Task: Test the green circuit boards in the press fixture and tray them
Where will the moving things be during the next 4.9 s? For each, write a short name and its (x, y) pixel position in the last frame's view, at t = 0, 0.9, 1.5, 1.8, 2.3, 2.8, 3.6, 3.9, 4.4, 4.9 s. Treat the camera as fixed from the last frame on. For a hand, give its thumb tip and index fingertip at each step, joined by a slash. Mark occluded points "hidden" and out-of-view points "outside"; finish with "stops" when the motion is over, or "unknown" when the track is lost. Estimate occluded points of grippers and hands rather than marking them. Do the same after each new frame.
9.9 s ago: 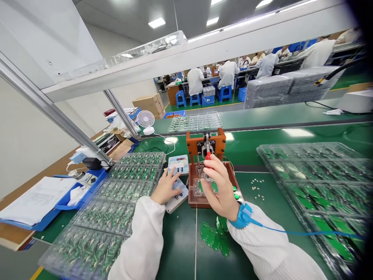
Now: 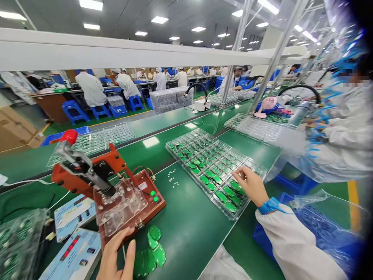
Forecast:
red-handled press lever: (69, 138) (69, 138) (69, 138) (69, 138) (69, 138) (69, 138) (43, 135) (16, 213) (82, 196) (84, 194)
green circuit board: hidden (145, 265) (121, 218) (121, 219) (118, 221) stops
green circuit board: hidden (154, 236) (135, 207) (135, 208) (135, 208) (134, 210) stops
left hand: (133, 240)/(129, 229) (140, 277)/(142, 264) (122, 223)/(120, 218) (121, 223)/(120, 220) (112, 235)/(113, 229) (141, 243)/(144, 239) (154, 245)/(156, 236) (154, 244)/(156, 235) (154, 242)/(157, 234) (154, 237)/(159, 231)
right hand: (232, 173)/(237, 176) (160, 243)/(155, 237) (137, 210)/(132, 205) (138, 212)/(135, 206) (136, 212)/(134, 208) (136, 213)/(133, 210) (28, 114)/(29, 122) (57, 201)/outside (106, 214)/(65, 222) (107, 215)/(69, 219)

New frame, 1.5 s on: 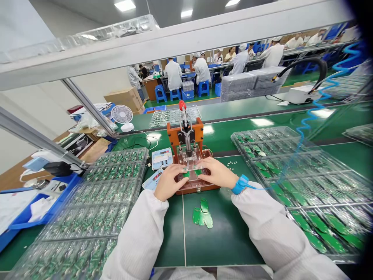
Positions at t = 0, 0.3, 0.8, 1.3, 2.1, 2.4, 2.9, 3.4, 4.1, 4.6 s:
red-handled press lever: (182, 105) (182, 105) (182, 105) (182, 105) (179, 97) (179, 135) (186, 144) (186, 143) (188, 142) (190, 143)
left hand: (187, 177)/(187, 174) (187, 178)/(187, 175) (183, 181)/(185, 177) (200, 198)/(203, 197) (208, 207)/(210, 202) (208, 206)/(211, 202) (208, 205)/(211, 201) (208, 202)/(212, 200) (180, 181)/(180, 183) (165, 188)/(167, 162)
right hand: (199, 176)/(196, 170) (199, 176)/(197, 172) (198, 176)/(197, 172) (199, 176)/(196, 173) (177, 82)/(171, 89) (190, 138)/(171, 124) (193, 163)/(182, 154) stops

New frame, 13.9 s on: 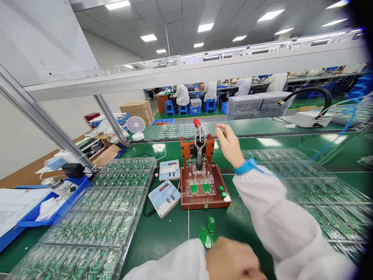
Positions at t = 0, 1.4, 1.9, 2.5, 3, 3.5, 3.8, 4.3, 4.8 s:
green circuit board: (194, 188) (271, 217) (334, 224) hidden hidden hidden hidden hidden hidden
green circuit board: (206, 187) (279, 223) (355, 229) hidden hidden hidden hidden hidden hidden
green circuit board: (203, 234) (203, 234) (203, 234) (203, 234) (206, 235) (202, 230) (193, 190) stops
green circuit board: (211, 225) (211, 225) (211, 225) (211, 225) (211, 224) (212, 222) (208, 188) stops
right hand: (215, 131)/(214, 131) (277, 219)/(271, 215) (331, 215)/(330, 214) (292, 207)/(296, 215) (213, 232)/(211, 222) (216, 228)/(211, 219) (210, 192)/(207, 186) (207, 191)/(205, 187) (207, 191)/(206, 187)

